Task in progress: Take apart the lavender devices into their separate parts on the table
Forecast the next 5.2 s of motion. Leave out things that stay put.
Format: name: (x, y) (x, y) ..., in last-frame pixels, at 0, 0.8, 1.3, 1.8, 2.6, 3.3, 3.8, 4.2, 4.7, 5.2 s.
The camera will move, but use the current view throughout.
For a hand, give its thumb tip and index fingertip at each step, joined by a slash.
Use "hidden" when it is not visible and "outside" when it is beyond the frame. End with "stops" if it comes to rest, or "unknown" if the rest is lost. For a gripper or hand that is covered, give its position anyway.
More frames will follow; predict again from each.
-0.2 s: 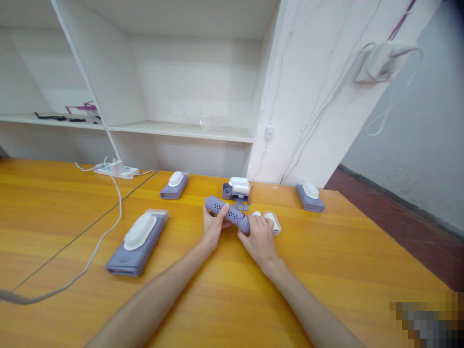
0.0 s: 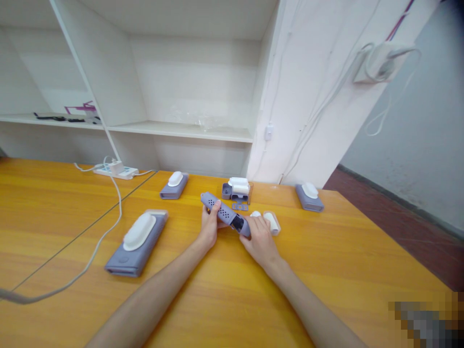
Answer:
lavender perforated device body: (220, 209) (201, 207) (227, 203) (239, 216) (229, 213) stops
lavender end cap: (245, 229) (262, 215) (266, 213) (266, 214) (254, 215) (247, 220) (256, 215) stops
flat lavender slotted plate: hidden (224, 218) (248, 184) (266, 175) (251, 227) (226, 252) (270, 209) (265, 201) (266, 208) (265, 209)
long metal coil spring: hidden (237, 213) (258, 196) (264, 192) (249, 214) (233, 235) hidden hidden hidden hidden
left hand: (219, 202)/(216, 201) (194, 201)/(197, 200) (233, 211)/(221, 194) (243, 228)/(239, 210) (247, 235)/(250, 217) (239, 229)/(246, 223) (243, 228)/(245, 222) (240, 224)/(241, 219) stops
right hand: (244, 231)/(241, 221) (258, 218)/(262, 212) (259, 215)/(266, 213) (258, 216)/(266, 215) (255, 226)/(253, 212) (247, 224)/(249, 215) (253, 219)/(263, 209) (255, 218)/(269, 204) (258, 219)/(266, 204) (264, 216)/(266, 211)

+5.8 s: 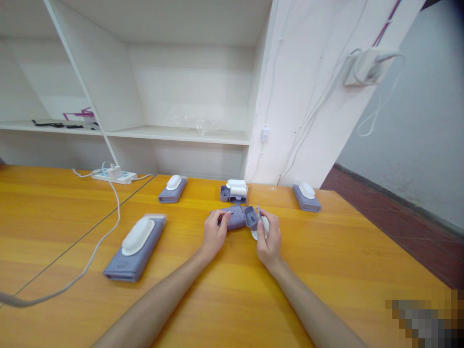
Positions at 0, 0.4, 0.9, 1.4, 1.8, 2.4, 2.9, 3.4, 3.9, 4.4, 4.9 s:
lavender perforated device body: (230, 217) (230, 218) (231, 217) (227, 215) (227, 215) (226, 215) (226, 215) (230, 216) (230, 217) (224, 208) (241, 219)
lavender end cap: (251, 217) (251, 217) (250, 215) (249, 215) (250, 213) (252, 213) (253, 214) (248, 214) (248, 214) (239, 217) (239, 217)
flat lavender slotted plate: (260, 215) (255, 224) (243, 246) stops
left hand: (229, 214)/(229, 220) (224, 212)/(225, 217) (229, 216)/(227, 217) (238, 229)/(237, 222) (235, 222)/(230, 212) (237, 224)/(235, 217) (240, 227)/(239, 228) (233, 221)/(231, 214) (238, 225)/(224, 211) (233, 216)/(215, 202) (242, 236)/(233, 212)
right hand: (261, 225)/(261, 211) (258, 225)/(252, 210) (245, 226)/(248, 210) (252, 223)/(252, 208) (252, 223)/(249, 213) (253, 222)/(252, 213) (257, 222)/(254, 213) (254, 223)/(250, 215) (252, 224)/(248, 218) (252, 224)/(249, 216) (244, 241)/(261, 217)

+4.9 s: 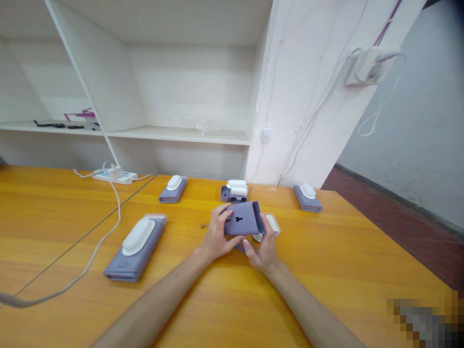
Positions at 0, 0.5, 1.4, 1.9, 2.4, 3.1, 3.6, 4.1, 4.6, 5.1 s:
lavender perforated device body: (241, 219) (258, 214) (324, 233) (326, 235) (325, 236) (328, 236) stops
long metal coil spring: (206, 225) (206, 225) (206, 225) (206, 225) (206, 225) (217, 218) (225, 213) (234, 233) (259, 202) (305, 203)
left hand: (243, 237)/(233, 212) (245, 242)/(245, 222) (240, 232)/(242, 216) (240, 232)/(242, 216) (240, 231)/(243, 218) (221, 221)/(225, 214) (228, 216)/(227, 216) (239, 234)/(236, 233) (242, 235)/(238, 232) (240, 232)/(238, 231)
right hand: (244, 241)/(261, 217) (263, 215)/(285, 200) (316, 215)/(317, 215) (319, 217)/(326, 218) (309, 222)/(321, 212) (318, 214)/(329, 210) (320, 201)/(326, 197) (232, 241)/(230, 220) (255, 212)/(255, 205) (301, 207)/(304, 204)

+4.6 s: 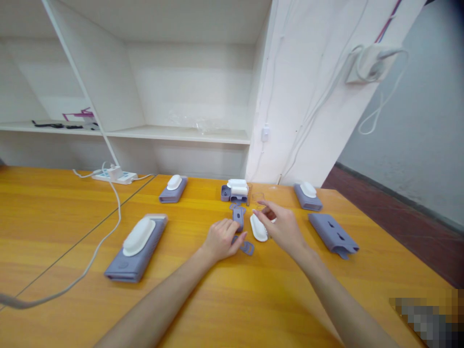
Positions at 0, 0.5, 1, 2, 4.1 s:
long metal coil spring: (260, 201) (306, 201) (304, 218) hidden (306, 235)
white oval lid: (258, 227) (258, 227) (258, 227) (258, 227) (326, 216)
left hand: (243, 235)/(239, 231) (241, 231)/(239, 231) (241, 231)/(240, 231) (244, 232)/(246, 221) (242, 230)/(242, 222)
right hand: (256, 211)/(256, 204) (302, 205)/(305, 203) (303, 221)/(307, 225) (278, 213)/(278, 208) (326, 217)/(324, 213)

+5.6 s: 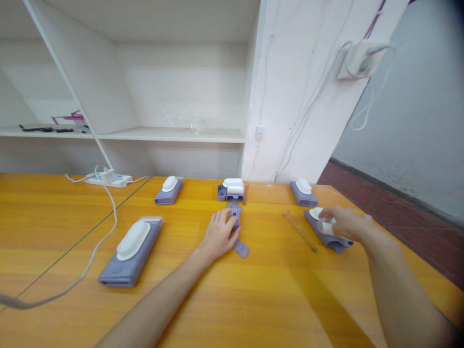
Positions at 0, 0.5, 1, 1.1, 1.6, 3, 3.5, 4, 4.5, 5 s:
lavender end cap: (236, 217) (235, 217) (235, 217) (236, 217) (234, 215) (235, 215) (233, 215) (237, 232) (240, 236) (245, 230)
flat lavender slotted plate: (241, 249) (241, 249) (241, 249) (241, 249) (237, 245) (347, 273) (343, 259) stops
right hand: (330, 226)/(320, 217) (322, 218)/(330, 207) (315, 210)/(321, 198) (306, 208)/(309, 196) (238, 258)/(235, 260) (344, 292)/(341, 281) (332, 274)/(334, 266) (303, 269)/(304, 253) (244, 242)/(244, 244) (246, 235)/(243, 224)

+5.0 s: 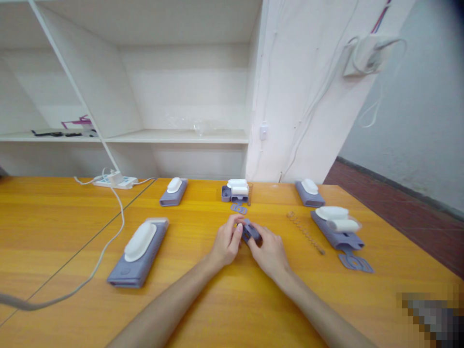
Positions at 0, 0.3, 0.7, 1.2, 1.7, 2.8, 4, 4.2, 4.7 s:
lavender end cap: (251, 232) (258, 235) (294, 198) (335, 221) (365, 237) stops
left hand: (241, 226)/(245, 220) (239, 224)/(242, 218) (240, 225)/(242, 219) (240, 224)/(242, 220) (241, 225)/(242, 220) (252, 240)/(252, 228) stops
right hand: (252, 236)/(248, 225) (260, 232)/(262, 220) (292, 201)/(298, 185) unknown

